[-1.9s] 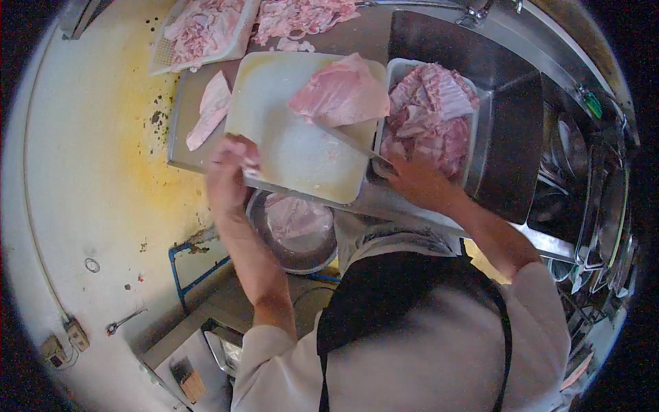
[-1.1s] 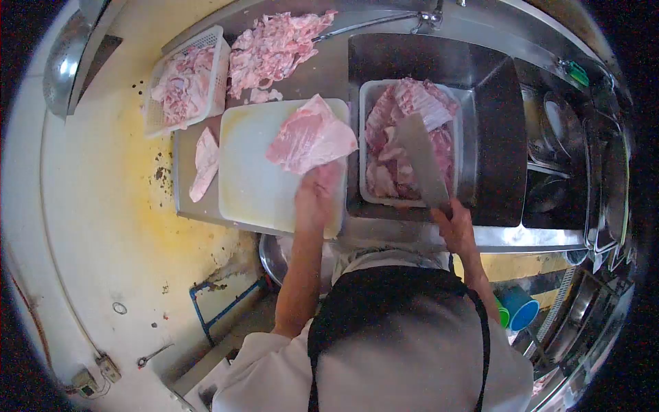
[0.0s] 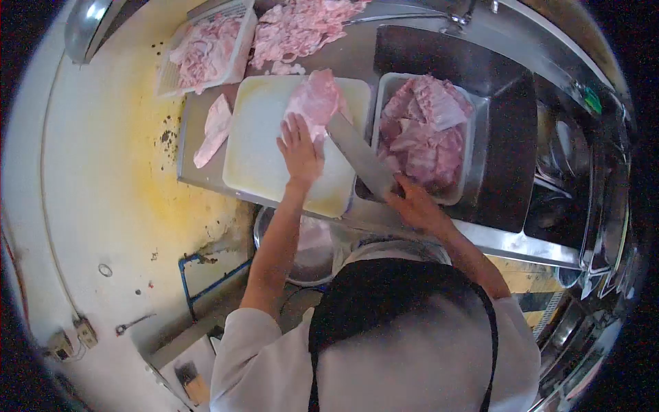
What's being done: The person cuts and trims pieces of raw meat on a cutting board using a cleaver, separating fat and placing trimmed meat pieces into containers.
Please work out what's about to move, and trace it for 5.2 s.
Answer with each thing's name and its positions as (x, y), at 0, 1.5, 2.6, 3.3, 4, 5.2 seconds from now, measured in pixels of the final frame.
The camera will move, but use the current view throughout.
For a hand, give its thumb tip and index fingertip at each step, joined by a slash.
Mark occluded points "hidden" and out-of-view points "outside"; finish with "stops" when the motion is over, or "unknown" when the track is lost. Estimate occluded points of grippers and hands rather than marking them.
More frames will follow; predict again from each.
steel meat cleaver: (362, 159) (315, 115) (327, 146) (306, 130) (296, 148) (272, 123)
large pink slab of meat: (315, 103) (320, 102) (315, 108) (317, 110) (301, 120) (300, 118)
pale strip of fat: hidden (297, 125) (288, 137) (280, 137) (265, 141) hidden
left hand: (314, 136)/(297, 117) (302, 132)/(303, 141) (280, 128)/(281, 138) (263, 125)/(265, 137) (248, 133)/(249, 141) (278, 146)/(277, 138)
right hand: (386, 195)/(390, 180) (332, 141)/(335, 137) (343, 182)/(345, 177) (315, 166)/(321, 163) (300, 184)/(306, 181) (286, 157)/(296, 151)

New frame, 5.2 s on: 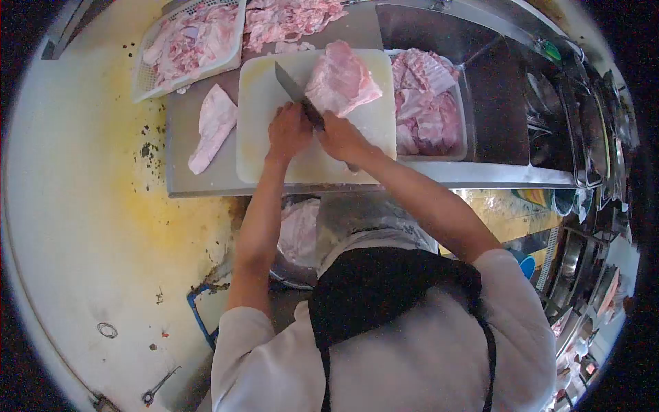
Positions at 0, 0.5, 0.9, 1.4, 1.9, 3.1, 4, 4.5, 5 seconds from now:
steel meat cleaver: (299, 96) (373, 163) (404, 133) (441, 118) (396, 122) (355, 108) (335, 120) (346, 113) (328, 104)
large pink slab of meat: (343, 81) (343, 81) (344, 78) (394, 37) (356, 77) (350, 77) (348, 82) stops
left hand: (305, 121)/(302, 114) (223, 88)/(228, 86) (311, 74)/(308, 65) (353, 29)/(343, 19) (318, 92)/(314, 89) (310, 98)/(311, 102) (294, 99)/(296, 104) (305, 95)/(299, 95) (302, 90)/(300, 87)
right hand: (321, 130)/(329, 123) (406, 197)/(409, 188) (426, 178)/(428, 166) (453, 164)/(452, 162) (426, 157)/(421, 141) (385, 139)/(378, 131) (354, 158)/(356, 152) (361, 153)/(368, 150) (342, 144)/(349, 139)

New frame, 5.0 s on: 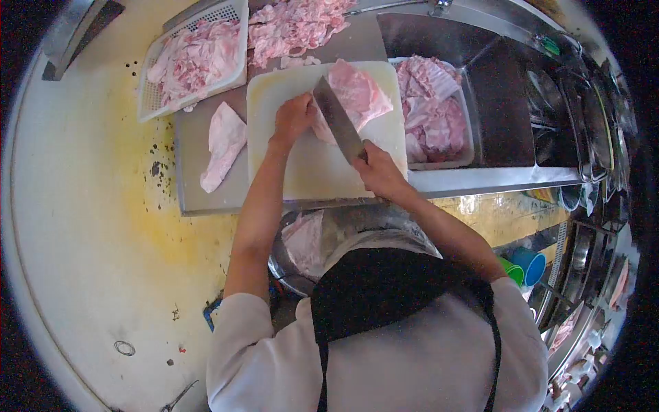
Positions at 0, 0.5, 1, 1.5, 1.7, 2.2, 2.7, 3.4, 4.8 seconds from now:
steel meat cleaver: (339, 121) (335, 138) (356, 162) (419, 162) (439, 150) (457, 138) (422, 116) (355, 107) (297, 88)
large pink slab of meat: (355, 97) (351, 102) (351, 100) (351, 100) (353, 96) (354, 80) (324, 95) (328, 93) (333, 92)
small pink fat trimming: (320, 127) (319, 131) (300, 131) hidden hidden hidden hidden hidden hidden
left hand: (311, 106)/(309, 102) (309, 113)/(309, 110) (285, 124)/(289, 128) (305, 72)/(300, 58) (378, 108)/(388, 91) (356, 63)/(355, 49) (290, 126)/(285, 124) (328, 129)/(321, 115) (305, 105)/(298, 98)
right hand: (355, 160)/(361, 154) (348, 176)/(356, 164) (382, 204)/(387, 189) (433, 206)/(437, 197) (449, 196)/(454, 191) (467, 181)/(470, 177) (449, 158)/(447, 144) (403, 121)/(391, 108) (323, 113)/(323, 100)

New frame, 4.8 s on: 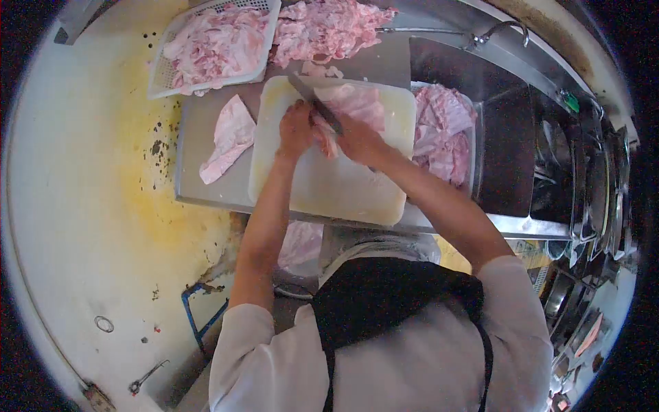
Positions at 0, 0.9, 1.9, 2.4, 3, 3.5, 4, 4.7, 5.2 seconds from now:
steel meat cleaver: (315, 102) (420, 190) (483, 184) (472, 187) (390, 168) (408, 160) (416, 162) (433, 108) (440, 100)
honing steel rod: (422, 30) (422, 30) (438, 31) (435, 37) (414, 141) (364, 145) (363, 133) (413, 154) (426, 132)
small pink meat scrap: (324, 139) (356, 200) hidden hidden hidden hidden hidden hidden hidden
left hand: (319, 119)/(313, 110) (354, 200)/(353, 194) (413, 50)/(404, 31) (415, 49)/(410, 46) (374, 195)/(372, 187) (331, 209)/(330, 195) (332, 192)/(327, 188) (379, 175)/(378, 172) (387, 146)/(387, 142)
right hand: (336, 133)/(339, 119) (430, 235)/(440, 233) (478, 209)/(483, 210) (473, 217)/(481, 209) (428, 188)/(432, 174) (429, 188)/(430, 171) (432, 190)/(435, 176) (460, 149)/(457, 145) (459, 138)/(458, 128)

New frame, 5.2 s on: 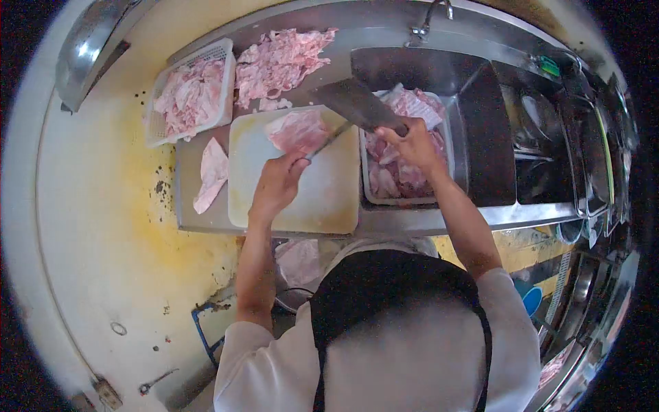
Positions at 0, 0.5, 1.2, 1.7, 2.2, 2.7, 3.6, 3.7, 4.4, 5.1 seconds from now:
steel meat cleaver: (358, 106) (372, 112) (377, 124) (406, 129) (430, 148) (413, 151) (377, 170) (364, 176) (294, 133) (354, 176)
large pink slab of meat: (299, 132) (299, 132) (299, 132) (299, 132) (299, 132) (296, 126) (314, 136) stops
honing steel rod: (329, 141) (323, 135) (314, 114) (305, 78) (366, 45) (355, 43) stops
left hand: (300, 162)/(302, 158) (300, 154)/(303, 149) (295, 140)/(296, 135) (277, 132)/(280, 127) (341, 62)/(339, 53) (327, 135)/(331, 124) (283, 167)/(272, 159) (303, 167)/(288, 150) (314, 179)/(296, 159) (303, 167)/(303, 156)
right hand: (382, 137)/(389, 127) (393, 141)/(401, 132) (396, 161)/(404, 150) (420, 161)/(426, 149) (442, 181)/(449, 181) (425, 188)/(429, 182) (399, 207)/(401, 195) (391, 210)/(392, 195) (316, 159)/(318, 150) (373, 215)/(372, 203)

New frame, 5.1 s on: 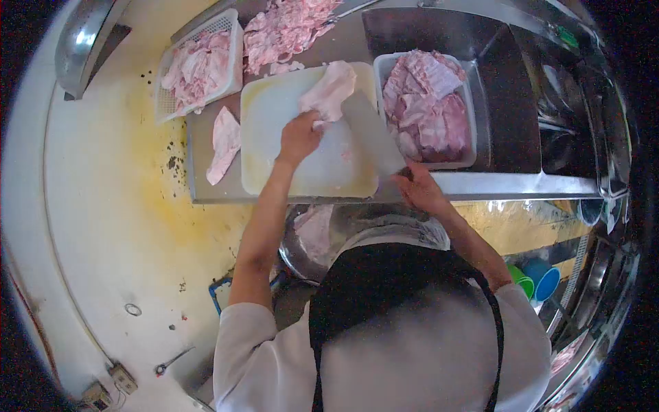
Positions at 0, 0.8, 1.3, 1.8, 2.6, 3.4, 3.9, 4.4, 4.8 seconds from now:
steel meat cleaver: (373, 135) (336, 143) (346, 154) (328, 136) (336, 149) (326, 152) (314, 152) (290, 128) (333, 175)
pale flap of fat: hidden hidden hidden (303, 125) (303, 121) (293, 124) (285, 129) (271, 142) hidden
left hand: (319, 127)/(318, 116) (309, 132)/(303, 132) (311, 119)/(306, 114) (303, 117)/(303, 122) (293, 114)/(291, 111) (283, 117)/(286, 121) (276, 119)/(280, 123) (259, 130)/(266, 137) (164, 84)/(167, 82)
right hand: (394, 176)/(394, 163) (339, 180)/(345, 175) (352, 200)/(357, 195) (337, 175)/(341, 167) (344, 196)/(350, 188) (338, 190)/(345, 175) (327, 188)/(331, 176) (308, 162)/(316, 154) (357, 209)/(362, 198)

